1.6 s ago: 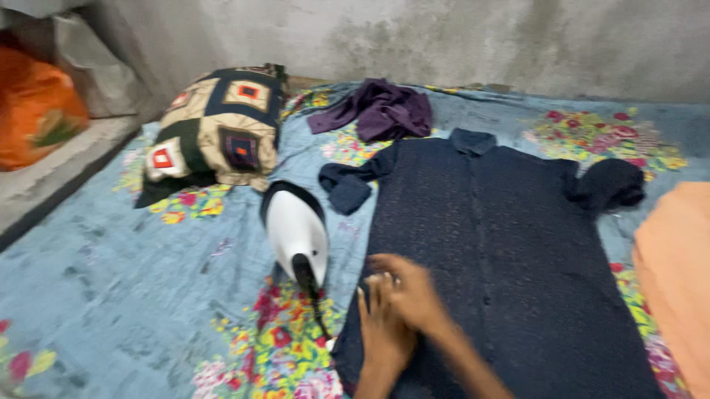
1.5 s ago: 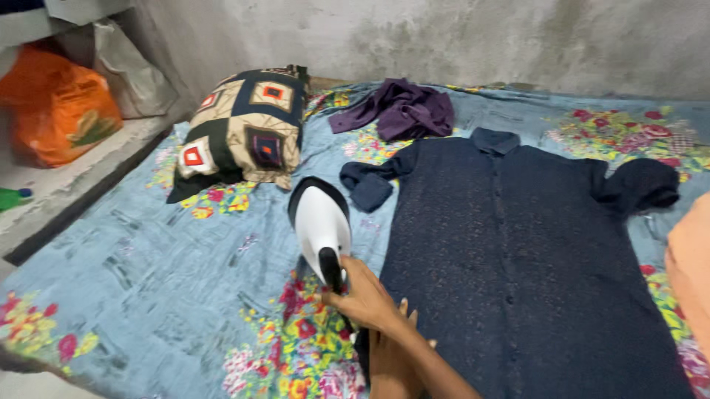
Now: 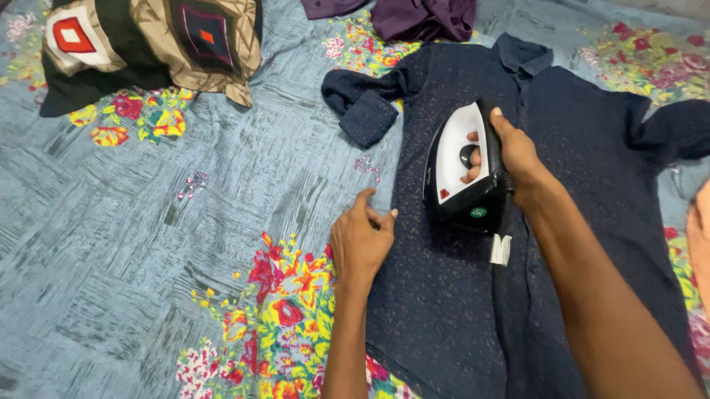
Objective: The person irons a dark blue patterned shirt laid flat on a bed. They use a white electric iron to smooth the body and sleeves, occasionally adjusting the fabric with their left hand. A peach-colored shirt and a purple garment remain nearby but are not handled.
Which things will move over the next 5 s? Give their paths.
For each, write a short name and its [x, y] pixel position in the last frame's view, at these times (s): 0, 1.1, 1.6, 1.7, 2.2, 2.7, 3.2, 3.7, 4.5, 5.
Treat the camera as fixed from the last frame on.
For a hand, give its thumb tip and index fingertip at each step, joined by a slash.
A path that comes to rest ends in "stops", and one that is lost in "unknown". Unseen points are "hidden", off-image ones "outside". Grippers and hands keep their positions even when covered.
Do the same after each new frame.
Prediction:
white and black electric iron: [468, 168] [418, 322] [485, 280] [489, 272] [481, 188] [468, 138] [470, 74] [500, 79] [507, 104] [516, 123]
left hand: [392, 215]/[373, 193] [375, 215]/[361, 191] [379, 203]/[372, 184] [389, 185]/[385, 164] [408, 103]/[406, 84] [401, 99]/[401, 81] [406, 99]/[405, 82] [410, 95]/[406, 80] stops
right hand: [496, 111]/[467, 142] [445, 275]/[418, 302] [506, 256]/[499, 243] [518, 262]/[527, 231] [530, 191]/[512, 168] [530, 147]/[492, 125] [513, 58]/[495, 51] [543, 68]/[533, 55] [506, 111]/[524, 88] [519, 133]/[534, 104]

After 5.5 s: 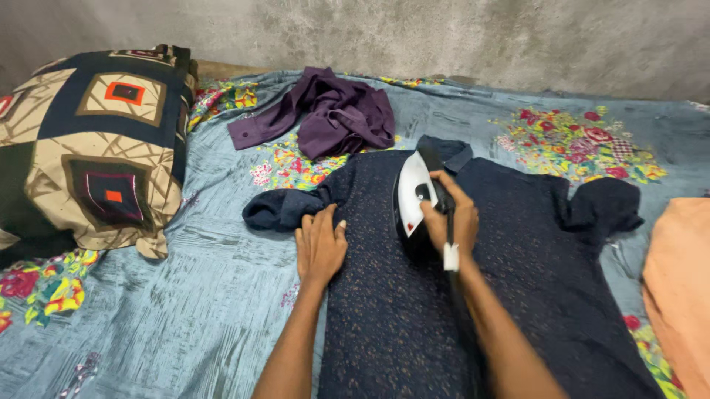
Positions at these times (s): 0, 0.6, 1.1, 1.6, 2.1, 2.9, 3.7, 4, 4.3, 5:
white and black electric iron: [420, 199] outside outside outside outside outside [507, 217] outside outside [568, 214]
left hand: [342, 224]/[331, 204] [329, 340]/[310, 310] outside outside outside [502, 383]/[504, 350] [486, 334]/[480, 313] [504, 351]/[492, 320] [529, 374]/[522, 341] [528, 361]/[513, 326]
right hand: [424, 203]/[433, 176] outside outside outside outside outside [516, 219]/[521, 191] outside/[668, 390] outside [577, 223]/[582, 192]

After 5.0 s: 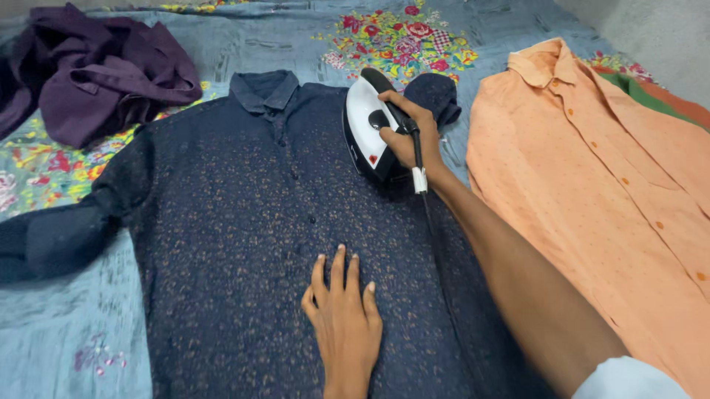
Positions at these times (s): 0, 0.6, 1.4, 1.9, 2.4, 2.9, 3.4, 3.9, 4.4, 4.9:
white and black electric iron: [377, 127] [460, 332] [467, 395] [433, 388] outside outside outside [468, 394] [491, 390] [503, 344]
left hand: [368, 287]/[351, 260] [369, 303]/[353, 274] [367, 358]/[354, 324] outside/[362, 371] outside/[369, 396] outside outside outside outside [407, 339]/[397, 308]
right hand: [387, 135]/[383, 101] [480, 353]/[471, 304] outside/[476, 353] outside/[443, 348] outside/[458, 383] outside outside/[483, 383] outside/[492, 366] outside/[516, 364] [528, 358]/[518, 310]

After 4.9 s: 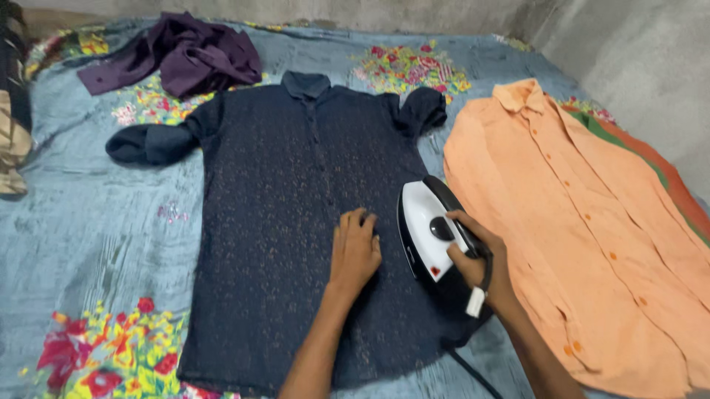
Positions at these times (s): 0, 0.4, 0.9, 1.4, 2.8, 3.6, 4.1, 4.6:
white and black electric iron: [438, 238] [410, 151] [384, 102] [391, 148] [405, 163] [368, 176] [406, 145] [361, 119]
left hand: [376, 237]/[372, 216] [374, 228]/[368, 212] [374, 235]/[367, 218] [354, 216]/[341, 197] [354, 218]/[339, 197] [349, 222]/[337, 200] [348, 217]/[336, 196] [341, 209]/[332, 190]
right hand: [453, 247]/[450, 216] [420, 158]/[420, 132] [391, 103]/[391, 82] [400, 154]/[399, 129] [418, 170]/[416, 144] [382, 188]/[377, 161] [415, 152]/[414, 128] [360, 122]/[365, 95]

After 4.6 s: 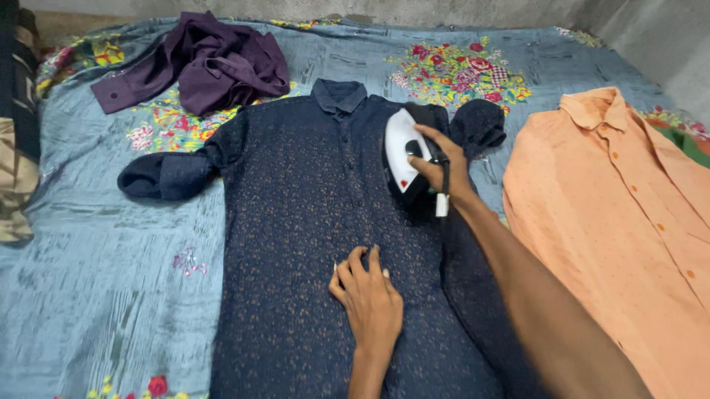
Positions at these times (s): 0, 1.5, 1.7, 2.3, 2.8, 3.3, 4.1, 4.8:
white and black electric iron: [412, 158] [426, 247] [439, 298] [510, 293] [461, 284] [511, 379] outside [462, 293]
left hand: [384, 274]/[374, 249] [393, 307]/[383, 282] [394, 324]/[380, 295] [397, 372]/[382, 336] [421, 392]/[386, 334] outside/[397, 369] outside/[397, 378] outside/[399, 379]
right hand: [410, 162]/[418, 129] [429, 263]/[434, 221] [447, 321]/[447, 272] [521, 306]/[522, 270] [464, 297]/[471, 255] outside/[534, 362] outside/[486, 384] [469, 305]/[470, 266]

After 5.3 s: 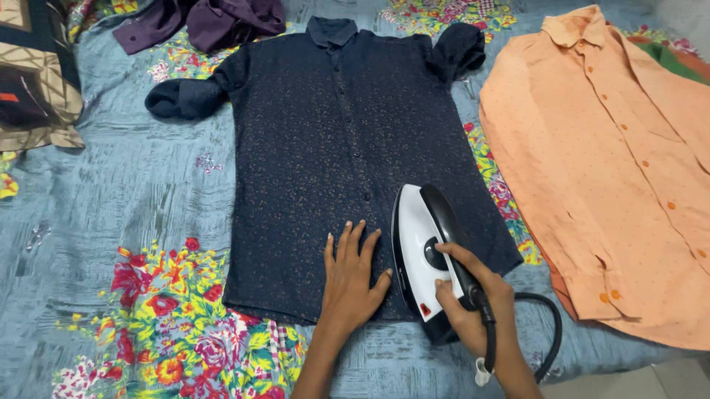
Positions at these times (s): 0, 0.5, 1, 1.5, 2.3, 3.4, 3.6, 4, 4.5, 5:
white and black electric iron: [433, 259] [401, 182] [418, 224] [477, 222] [457, 174] [437, 240] [445, 280] [410, 190] [445, 293] [341, 191]
left hand: [389, 273]/[374, 231] [382, 266]/[377, 239] [380, 264]/[374, 238] [383, 265]/[376, 238] [407, 286]/[397, 253] [388, 275]/[383, 242] [383, 273]/[382, 240] [373, 269]/[374, 238] [264, 225]/[259, 204] [252, 220]/[240, 203]
right hand: [442, 283]/[442, 247] [408, 196]/[406, 160] [433, 242]/[431, 208] [495, 242]/[495, 207] [466, 188]/[467, 153] [448, 263]/[451, 225] [456, 307]/[460, 270] [419, 206]/[418, 172] [460, 320]/[462, 279] [349, 201]/[348, 167]

